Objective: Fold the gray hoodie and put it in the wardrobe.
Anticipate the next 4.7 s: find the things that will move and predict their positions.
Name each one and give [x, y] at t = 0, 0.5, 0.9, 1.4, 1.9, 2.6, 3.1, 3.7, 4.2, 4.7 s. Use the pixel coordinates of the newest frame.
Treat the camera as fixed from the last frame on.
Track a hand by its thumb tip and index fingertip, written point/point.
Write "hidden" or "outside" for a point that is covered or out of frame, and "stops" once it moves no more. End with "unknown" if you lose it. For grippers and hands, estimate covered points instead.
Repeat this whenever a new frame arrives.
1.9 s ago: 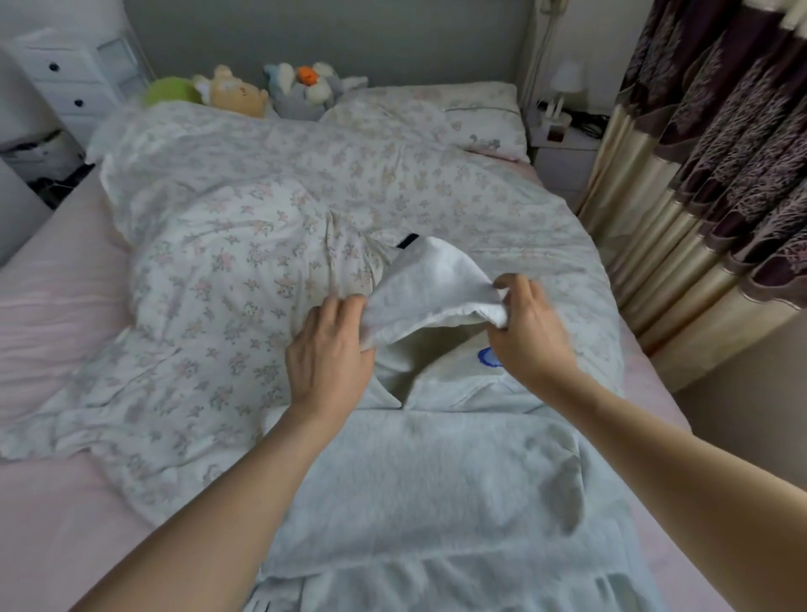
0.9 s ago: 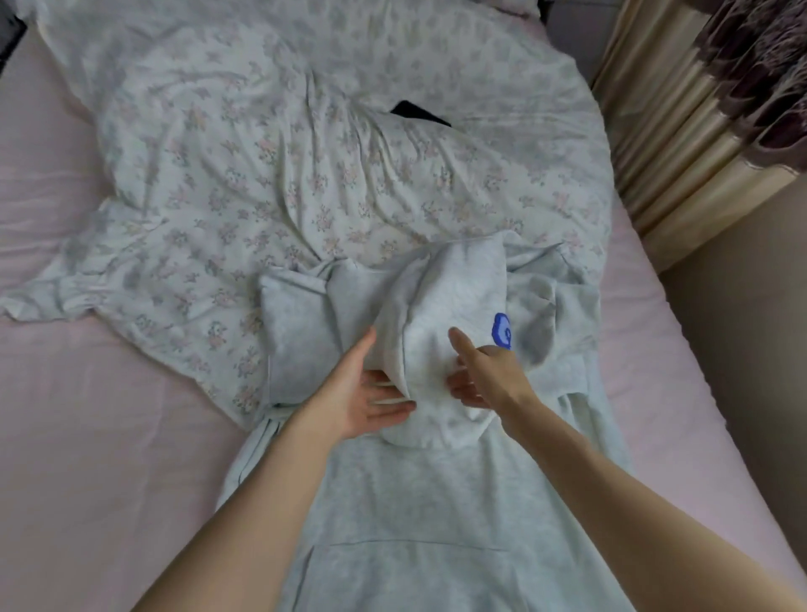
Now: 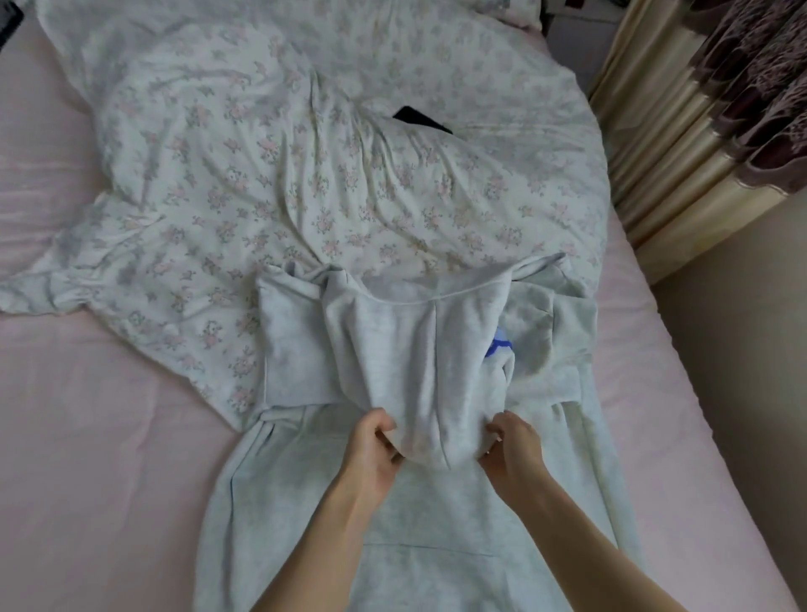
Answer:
light gray hoodie: [426, 442] [424, 435] [419, 441] [421, 446] [424, 457] [422, 472] [420, 465] [424, 458] [422, 456] [421, 433]
left hand: [394, 426]/[404, 418] [372, 343]/[388, 331] [342, 356]/[350, 366] [359, 362]/[374, 371] [328, 388]/[354, 395] [314, 454]/[332, 445] [377, 418]/[372, 379] [414, 470]/[399, 411] [391, 420]/[387, 409] [357, 341]/[361, 297]
right hand: [484, 421]/[484, 417] [494, 358]/[471, 340] [505, 348]/[524, 336] [503, 410]/[479, 395] [510, 419]/[527, 410] [521, 436]/[515, 431] [420, 419]/[422, 383] [438, 452]/[440, 401] [461, 382]/[456, 367] [462, 338]/[481, 295]

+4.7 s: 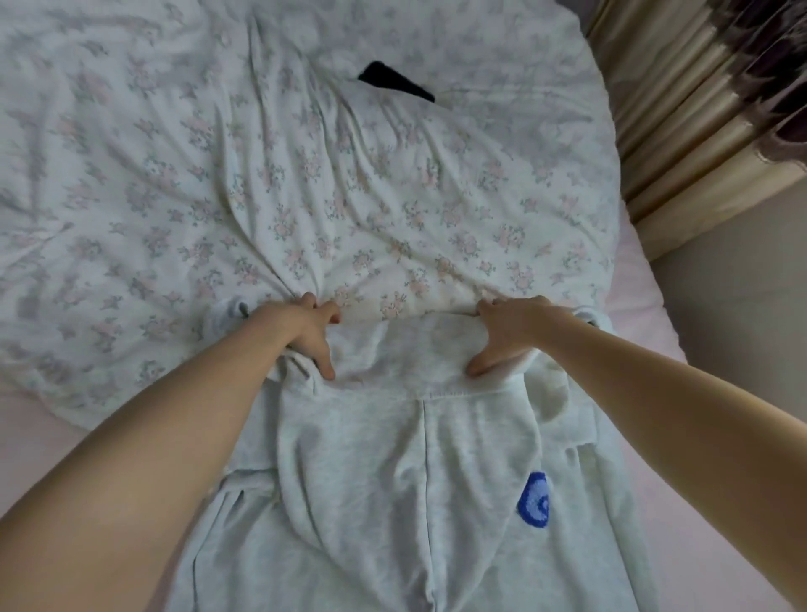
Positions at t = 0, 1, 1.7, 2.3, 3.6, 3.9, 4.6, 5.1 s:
light gray hoodie: [416, 486] [409, 514] outside [412, 581] [393, 603] [404, 610] [436, 598] [402, 579]
left hand: [334, 379]/[336, 316] [278, 393]/[242, 372] outside outside [168, 470]/[165, 474] [243, 490]/[219, 459] [459, 456]/[418, 455] outside/[486, 558]
right hand: [460, 372]/[478, 311] [538, 332]/[534, 289] outside outside [486, 454]/[486, 413] [540, 473]/[534, 430] [618, 422]/[624, 429] outside/[636, 573]

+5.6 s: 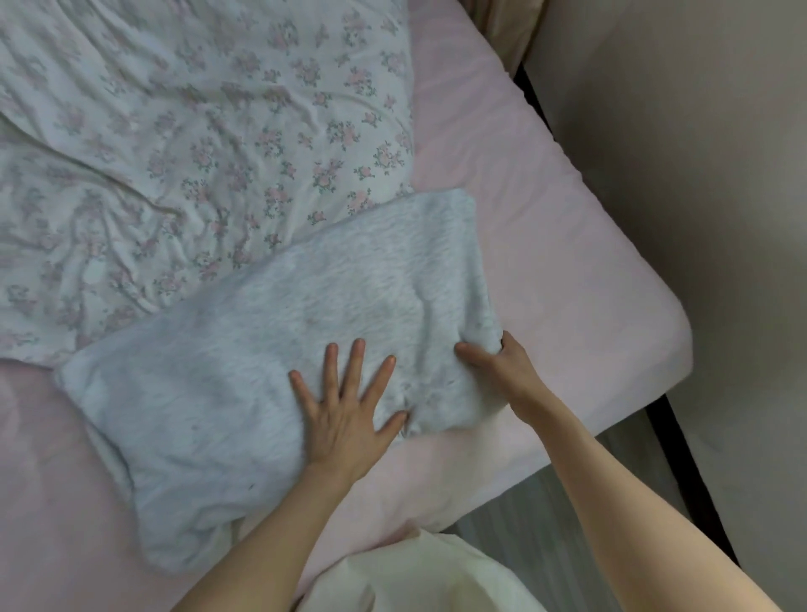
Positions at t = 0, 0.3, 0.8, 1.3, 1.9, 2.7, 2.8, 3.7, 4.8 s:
light gray hoodie: [290, 366] [260, 380] [141, 421] [151, 433] [165, 442] [189, 432] stops
left hand: [401, 414]/[384, 358] [333, 394]/[343, 376] [18, 420]/[77, 423] [117, 420]/[67, 413] [111, 490]/[75, 466] [214, 327]/[194, 308] [202, 302]/[185, 301] [199, 406]/[194, 342] [196, 361]/[214, 327]
right hand: [453, 345]/[466, 332] [409, 357]/[413, 338] [61, 492]/[59, 444] [183, 371]/[181, 322] [138, 393]/[139, 345] [249, 453]/[307, 419] [264, 454]/[309, 424] [205, 482]/[245, 419] [207, 464]/[277, 441]

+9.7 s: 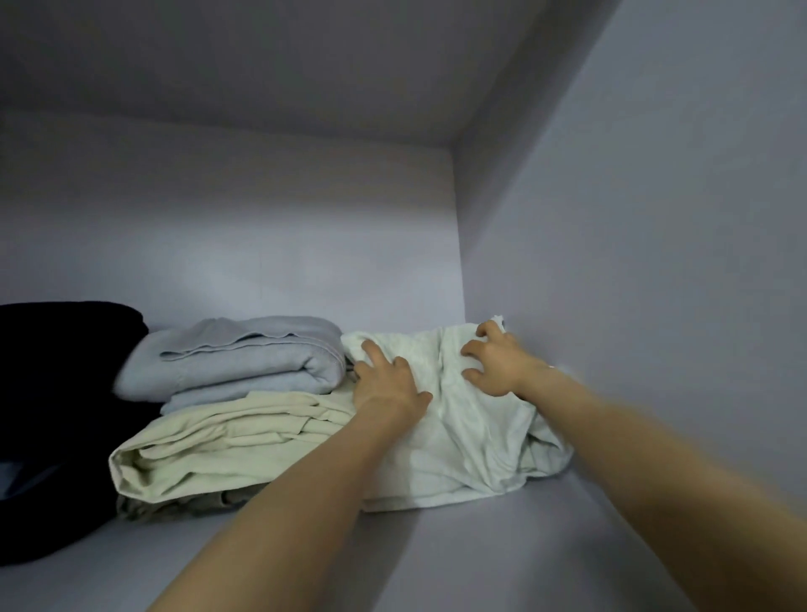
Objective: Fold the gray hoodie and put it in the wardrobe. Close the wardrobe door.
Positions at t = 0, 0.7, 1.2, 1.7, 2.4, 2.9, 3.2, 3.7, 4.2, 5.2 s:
light gray hoodie: [448, 423] [448, 423] [440, 445] [436, 450] [441, 454] [439, 438] [452, 462] stops
left hand: [428, 387]/[395, 358] [430, 380]/[413, 339] [421, 418]/[406, 390] [416, 381]/[396, 374] [423, 407]/[414, 386] [421, 458]/[412, 418] [430, 529]/[410, 470] unknown
right hand: [463, 369]/[462, 347] [476, 394]/[470, 359] [460, 408]/[460, 391] [459, 396]/[461, 393] [430, 412]/[425, 399] [445, 447]/[444, 415] [459, 517]/[463, 490] unknown

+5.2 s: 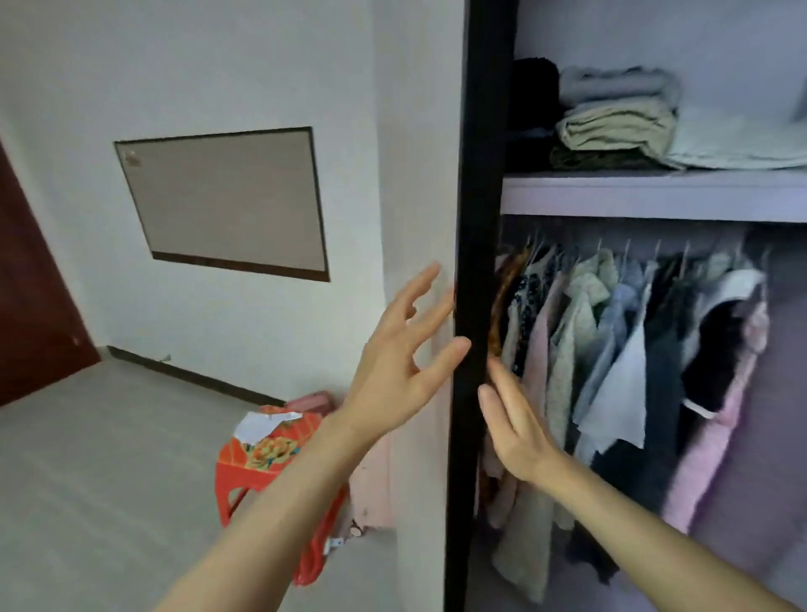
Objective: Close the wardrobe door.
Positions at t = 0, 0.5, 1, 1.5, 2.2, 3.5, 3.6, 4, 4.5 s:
wardrobe door with long black handle: [441, 284] [490, 203] [493, 184] [525, 210] [525, 210] [496, 151] [501, 145] [503, 142] [497, 138]
left hand: [464, 335]/[461, 285] [566, 284]/[596, 237] [572, 273]/[598, 226] [784, 350]/outside unknown
right hand: [471, 376]/[458, 334] [597, 332]/[616, 296] [599, 308]/[619, 263] outside outside [656, 304]/[676, 241] [654, 299]/[672, 239] [657, 322]/[658, 255] [648, 296]/[668, 227]

